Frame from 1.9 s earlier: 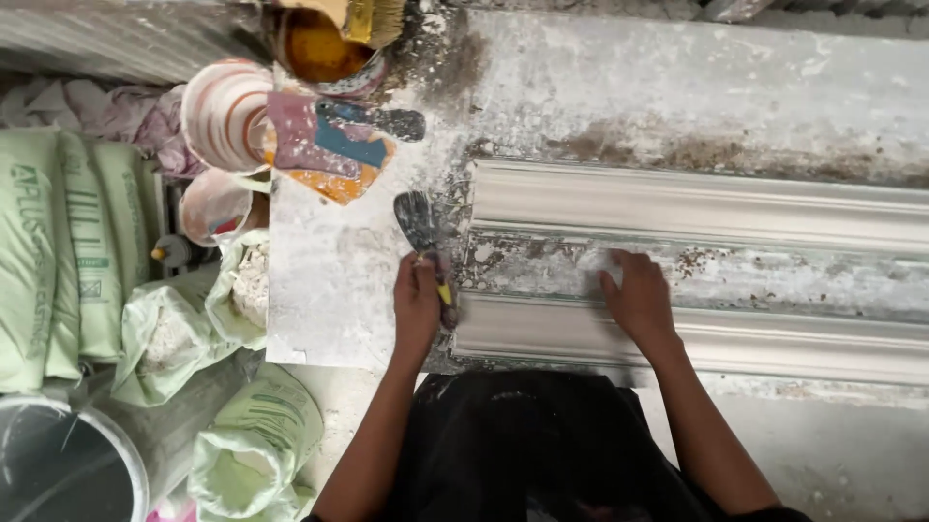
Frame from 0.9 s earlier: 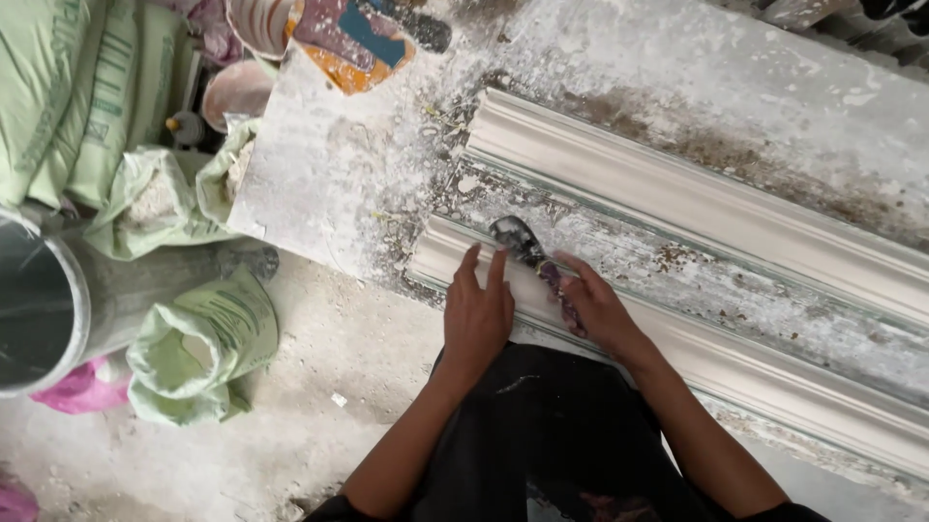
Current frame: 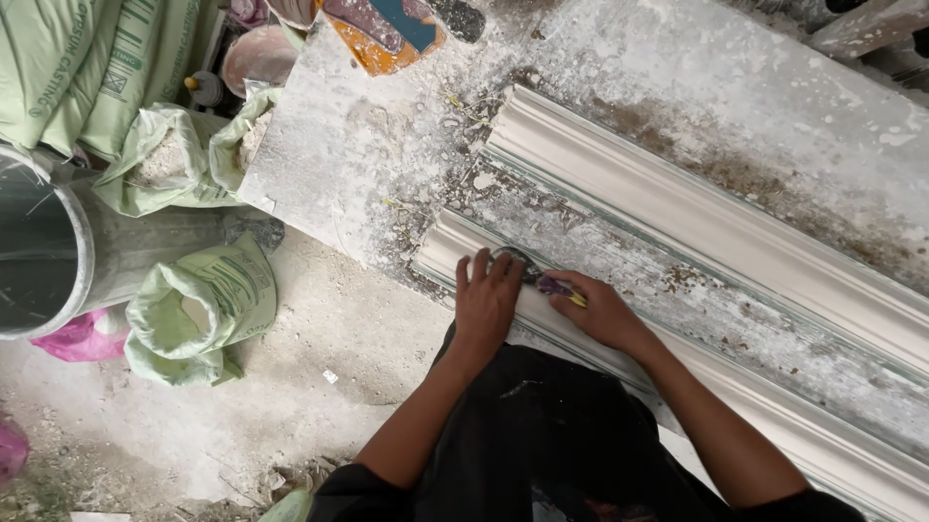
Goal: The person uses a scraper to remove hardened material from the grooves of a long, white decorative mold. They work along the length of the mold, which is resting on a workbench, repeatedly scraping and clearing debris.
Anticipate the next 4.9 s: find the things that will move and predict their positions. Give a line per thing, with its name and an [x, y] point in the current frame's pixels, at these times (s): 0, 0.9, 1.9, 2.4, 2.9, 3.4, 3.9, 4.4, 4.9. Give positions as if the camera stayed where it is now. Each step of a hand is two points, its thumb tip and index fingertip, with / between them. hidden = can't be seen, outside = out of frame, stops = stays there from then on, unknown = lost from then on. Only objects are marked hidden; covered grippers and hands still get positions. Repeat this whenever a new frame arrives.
metal scraper with purple and yellow handle: [537, 278] [516, 261] [447, 194] [269, 146] [302, 178] [259, 151] [456, 191] [480, 225] [521, 232]
left hand: [509, 283]/[515, 260] [487, 268]/[496, 248] [448, 210]/[452, 198] [269, 137]/[291, 137] [302, 183]/[308, 196] [255, 162]/[249, 158] [439, 195]/[440, 183] [457, 225]/[471, 212] [494, 224]/[518, 219]
right hand: [552, 301]/[549, 276] [529, 280]/[523, 258] [463, 247]/[467, 201] [498, 274]/[506, 239] [548, 280]/[555, 262] [530, 277]/[535, 260] [605, 372]/[614, 364] [615, 363]/[663, 380] [617, 345]/[669, 362]

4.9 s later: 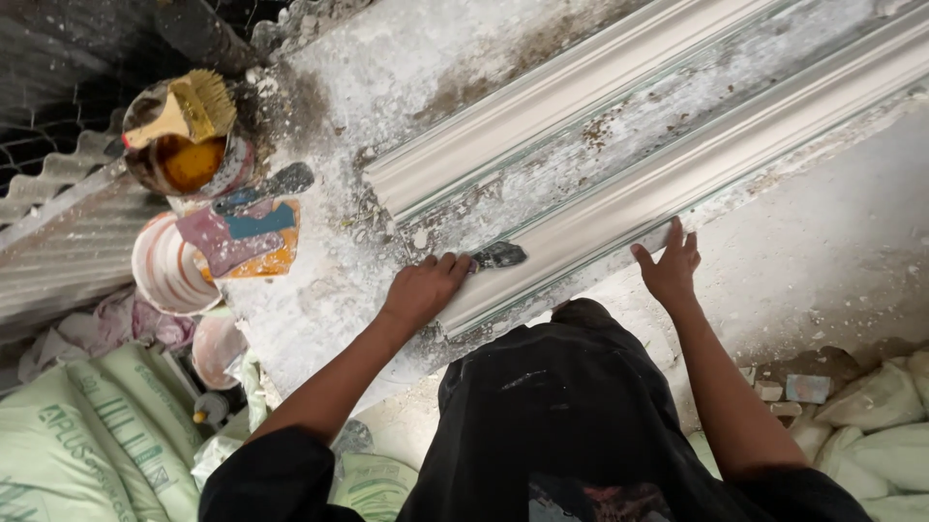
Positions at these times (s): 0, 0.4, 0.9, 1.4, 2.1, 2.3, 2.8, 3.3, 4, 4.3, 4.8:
metal scraper with purple and yellow handle: [475, 262] [536, 216] [610, 177] [809, 119] outside outside outside outside outside outside outside
left hand: [452, 279]/[463, 258] [514, 232]/[521, 215] [586, 191]/[594, 175] [788, 133]/[784, 120] outside outside outside outside outside outside outside
right hand: [633, 248]/[681, 217] [620, 242]/[663, 210] [648, 249]/[672, 221] [868, 216]/[898, 193] outside outside outside outside outside outside outside

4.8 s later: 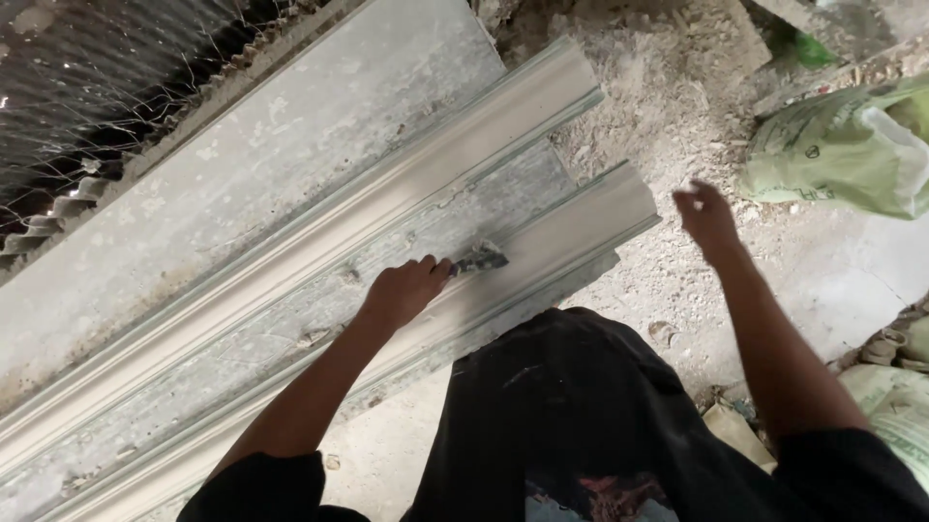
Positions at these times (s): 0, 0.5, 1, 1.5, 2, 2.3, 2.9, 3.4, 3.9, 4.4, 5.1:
metal scraper with purple and yellow handle: [457, 267] [508, 252] [609, 202] [537, 197] [545, 176] [491, 216] [370, 378] outside outside outside outside
left hand: [442, 282]/[441, 265] [480, 271]/[492, 247] [598, 215]/[591, 204] [531, 196]/[537, 202] [526, 199]/[545, 174] [471, 244]/[487, 221] [393, 407]/[366, 391] outside outside outside outside
right hand: [674, 196]/[688, 181] [599, 284]/[605, 263] [601, 293]/[602, 273] [600, 291]/[604, 272] [596, 282]/[601, 265] [604, 274]/[609, 252] [518, 342]/[540, 334] outside/[364, 513] outside outside outside

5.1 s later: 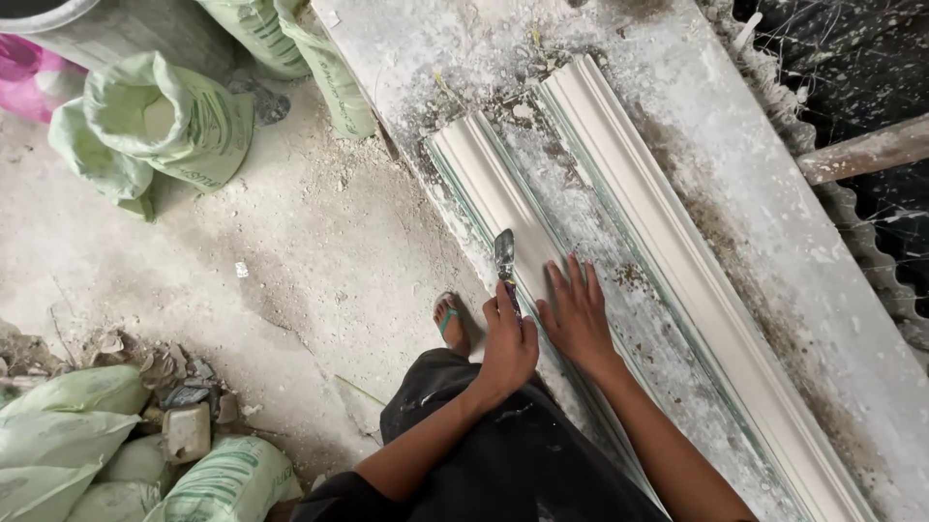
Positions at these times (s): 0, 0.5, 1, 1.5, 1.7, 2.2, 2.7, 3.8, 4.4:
metal scraper with purple and yellow handle: [507, 277] [508, 275] [510, 257] [494, 241] [483, 219] [458, 178] [451, 160] [415, 46] [470, 163]
left hand: [526, 319]/[497, 282] [537, 317]/[494, 283] [539, 297]/[498, 265] [522, 275]/[485, 249] [511, 251]/[475, 227] [486, 203]/[454, 182] [474, 185]/[451, 166] [413, 39]/[422, 47] [453, 160]/[467, 157]
right hand: [540, 303]/[552, 264] [533, 306]/[547, 263] [538, 302]/[556, 257] [538, 304]/[560, 261] [538, 306]/[561, 262] [537, 305]/[563, 262] [533, 302]/[560, 260] [521, 311]/[551, 310] [541, 313]/[572, 352]

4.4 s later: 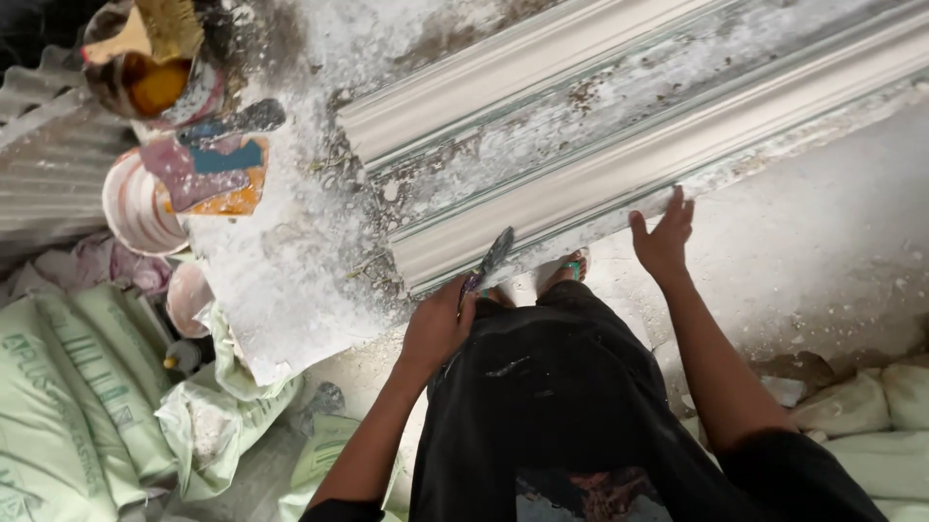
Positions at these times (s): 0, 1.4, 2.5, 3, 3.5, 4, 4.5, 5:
metal scraper with purple and yellow handle: [478, 276] [568, 200] [760, 123] [845, 112] outside outside outside outside
left hand: [473, 295]/[468, 277] [564, 232]/[568, 218] [758, 156]/[755, 143] [842, 142]/[840, 129] outside outside outside outside
right hand: [632, 211]/[684, 184] [621, 207]/[656, 176] [738, 172]/[735, 164] [821, 164]/[817, 159] outside outside outside outside

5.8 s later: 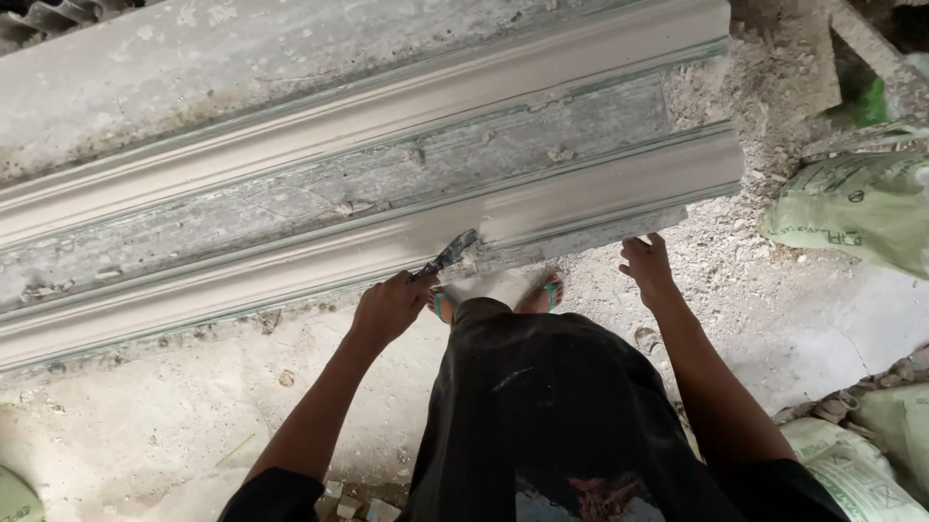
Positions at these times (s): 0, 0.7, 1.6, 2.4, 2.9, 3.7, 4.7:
metal scraper with purple and yellow handle: [437, 264] [534, 243] [637, 212] [746, 167] [667, 98] [642, 103] [423, 351]
left hand: [428, 295]/[437, 282] [528, 272]/[534, 258] [626, 242]/[631, 230] [739, 187]/[745, 182] [651, 108]/[666, 93] [643, 102]/[616, 124] [443, 366]/[417, 354]
right hand: [625, 247]/[648, 233] [642, 229]/[686, 213] [650, 232]/[675, 210] [639, 238]/[661, 223] [641, 233]/[677, 225] [643, 227]/[677, 222] [576, 270]/[581, 279]

